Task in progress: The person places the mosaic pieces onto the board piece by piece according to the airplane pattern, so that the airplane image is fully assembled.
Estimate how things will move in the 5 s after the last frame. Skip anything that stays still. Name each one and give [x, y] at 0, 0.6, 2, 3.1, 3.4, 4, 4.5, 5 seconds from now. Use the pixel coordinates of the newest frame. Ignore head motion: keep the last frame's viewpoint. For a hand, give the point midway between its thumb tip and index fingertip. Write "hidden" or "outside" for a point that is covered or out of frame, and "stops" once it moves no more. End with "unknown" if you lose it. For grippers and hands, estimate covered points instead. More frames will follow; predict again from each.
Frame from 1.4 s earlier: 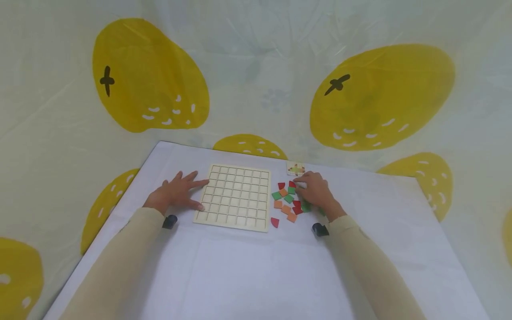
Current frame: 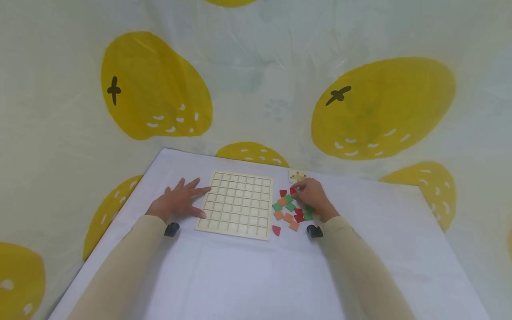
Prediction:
red quarter-circle mosaic piece: [293, 191] [292, 190] [283, 193] [275, 196] [272, 196] [269, 195] stops
right hand: [297, 192] [296, 191] [288, 195] [279, 198] [275, 197] [273, 196] stops

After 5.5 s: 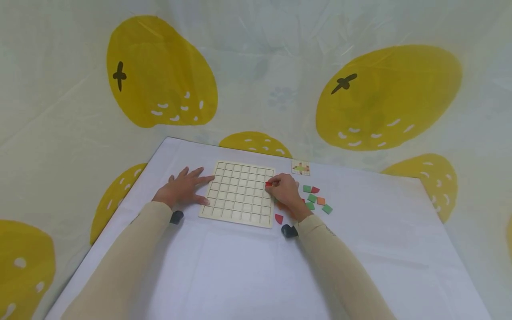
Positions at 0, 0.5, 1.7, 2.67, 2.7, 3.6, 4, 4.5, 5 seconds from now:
right hand: [272, 186] [271, 186] [272, 185] [285, 189] [285, 189] [298, 197] [305, 198] [315, 202] [321, 204]

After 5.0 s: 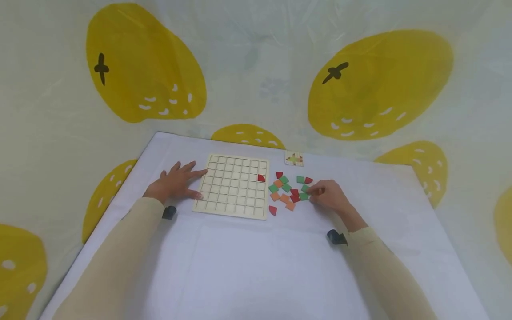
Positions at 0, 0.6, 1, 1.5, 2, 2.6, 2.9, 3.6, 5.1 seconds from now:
orange square mosaic piece: [315, 191] [315, 191] [313, 191] [314, 191] [313, 190] [310, 190] [307, 190] [301, 190] [286, 190]
right hand: [314, 195] [322, 192] [320, 191] [321, 192] [319, 192] [316, 191] [313, 192] [307, 191] [291, 191]

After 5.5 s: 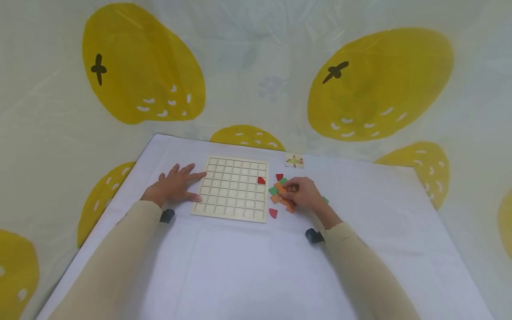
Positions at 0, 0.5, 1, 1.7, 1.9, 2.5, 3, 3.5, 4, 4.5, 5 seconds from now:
orange square mosaic piece: [282, 191] [279, 190] [275, 191] [268, 189] [266, 189] [262, 188] stops
right hand: [287, 193] [284, 193] [279, 191] [272, 191] [270, 191] [266, 190] [265, 189] [266, 188] [274, 193] [285, 197] [303, 195]

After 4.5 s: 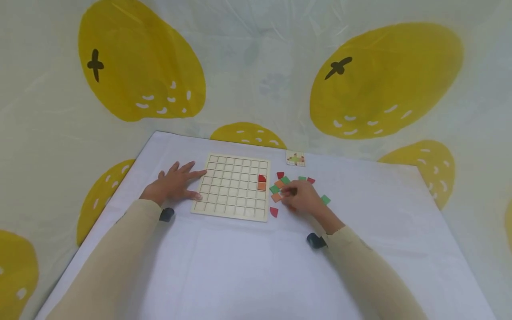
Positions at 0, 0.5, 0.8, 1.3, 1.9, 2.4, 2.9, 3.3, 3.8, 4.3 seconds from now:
red quarter-circle mosaic piece: [311, 180] [311, 180] [311, 180] [311, 180] [310, 180] [309, 181] [306, 182] [303, 183] [298, 185] [293, 187]
right hand: [286, 196] [305, 194] [313, 194] [320, 186] [315, 182] [314, 182] [311, 183] [306, 185] [302, 186] [296, 188]

